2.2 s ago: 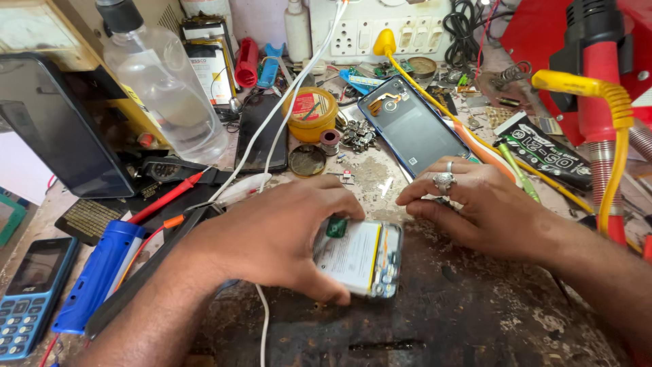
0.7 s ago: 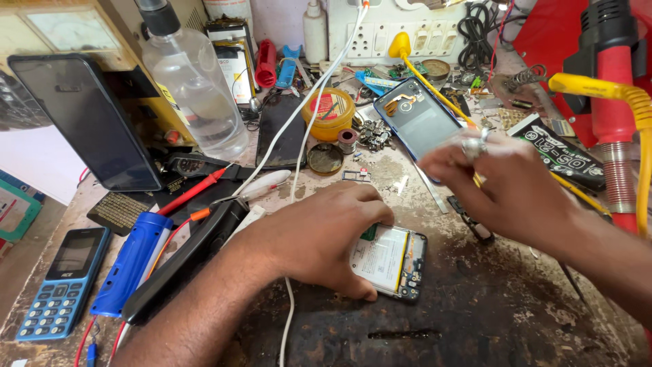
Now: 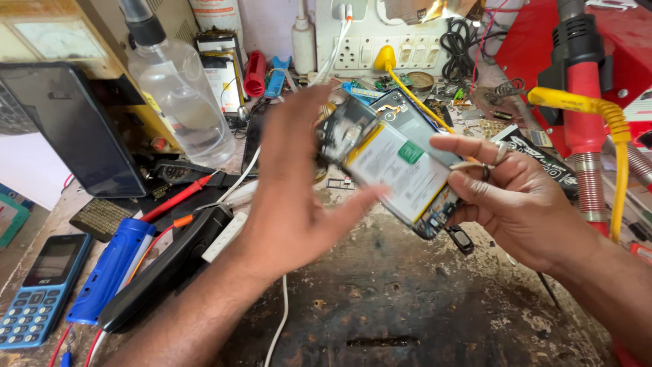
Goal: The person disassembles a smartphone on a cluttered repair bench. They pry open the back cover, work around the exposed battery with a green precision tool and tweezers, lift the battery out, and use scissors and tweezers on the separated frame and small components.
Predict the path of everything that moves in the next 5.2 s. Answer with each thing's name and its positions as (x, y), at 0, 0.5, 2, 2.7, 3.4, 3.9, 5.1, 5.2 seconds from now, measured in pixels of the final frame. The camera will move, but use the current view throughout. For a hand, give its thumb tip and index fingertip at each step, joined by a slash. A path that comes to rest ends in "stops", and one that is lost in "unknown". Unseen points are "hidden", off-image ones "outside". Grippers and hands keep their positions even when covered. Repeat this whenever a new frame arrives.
opened smartphone with exposed battery: (389, 168) (383, 166) (386, 175) (381, 157) (393, 284) (386, 287) (357, 245) (358, 237)
black metal tweezers: (545, 283) (545, 283) (545, 283) (545, 283) (545, 283) (545, 283) (478, 212) (515, 176)
left hand: (384, 189)/(329, 87) (377, 186)/(380, 161) (388, 196)/(386, 178) (390, 183)/(373, 146) (384, 210)/(375, 175) (405, 349)/(414, 238) (380, 292)/(387, 205) (379, 279)/(383, 196)
right hand: (458, 175)/(434, 145) (421, 214)/(418, 179) (402, 231)/(406, 225) (397, 241)/(416, 178) (447, 339)/(413, 265) (505, 230)/(522, 198) (462, 235)/(463, 227) (475, 202)/(464, 206)

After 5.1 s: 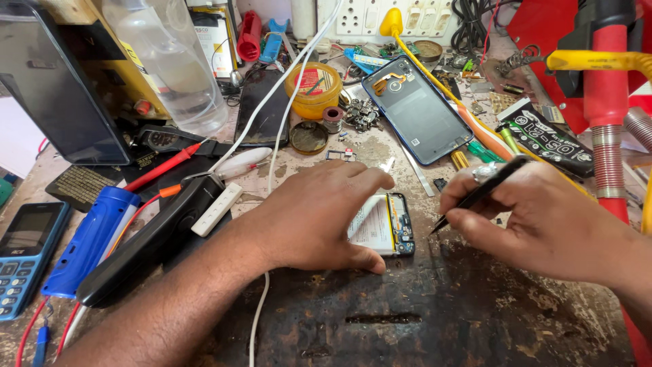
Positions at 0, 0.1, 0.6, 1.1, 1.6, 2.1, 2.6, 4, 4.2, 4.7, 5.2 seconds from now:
opened smartphone with exposed battery: (354, 223) (356, 216) (354, 180) (351, 180) (353, 182) (352, 183) (352, 184) (357, 166) (358, 161) (362, 169) (371, 171)
black metal tweezers: (481, 192) (523, 154) (529, 170) (527, 173) (519, 162) (513, 165) (506, 162) (544, 134) (548, 134) (555, 134) (562, 135)
left hand: (377, 272)/(387, 183) (376, 258)/(383, 174) (389, 223)/(393, 133) (386, 220)/(394, 138) (384, 223)/(404, 144) (378, 224)/(407, 150) (379, 222)/(405, 151) (395, 208)/(429, 153) (393, 204)/(413, 172) (393, 211)/(396, 195) (403, 224)/(405, 199)
right hand: (462, 216)/(463, 208) (478, 181)/(466, 185) (467, 191)/(479, 176) (462, 192)/(467, 178) (460, 185)/(466, 177) (459, 186)/(463, 178) (459, 180)/(456, 174) (515, 127)/(496, 122) (526, 118)/(485, 124) (498, 148)/(495, 129) (503, 149)/(501, 146)

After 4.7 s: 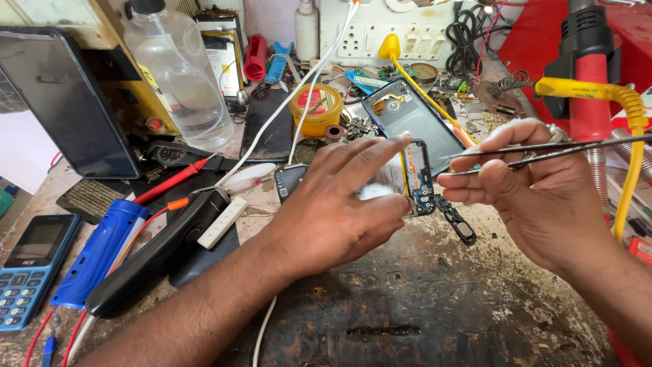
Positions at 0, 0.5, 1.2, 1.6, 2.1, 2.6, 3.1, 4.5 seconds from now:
opened smartphone with exposed battery: (362, 183) (371, 186) (372, 187) (371, 187) (358, 188) (357, 197) (356, 201) (371, 183)
black metal tweezers: (545, 152) (552, 153) (551, 160) (541, 151) (548, 146) (539, 158) (517, 155) (561, 153)
left hand: (392, 225)/(395, 209) (401, 238)/(404, 214) (403, 238)/(406, 215) (401, 237)/(405, 214) (385, 232)/(389, 220) (393, 241)/(392, 228) (393, 241)/(388, 224) (400, 232)/(405, 197)
right hand: (492, 165)/(489, 147) (497, 166)/(495, 162) (490, 174)/(489, 167) (490, 164)/(475, 166) (495, 163)/(478, 167) (462, 187)/(460, 184) (452, 187)/(451, 185) (518, 158)/(504, 141)

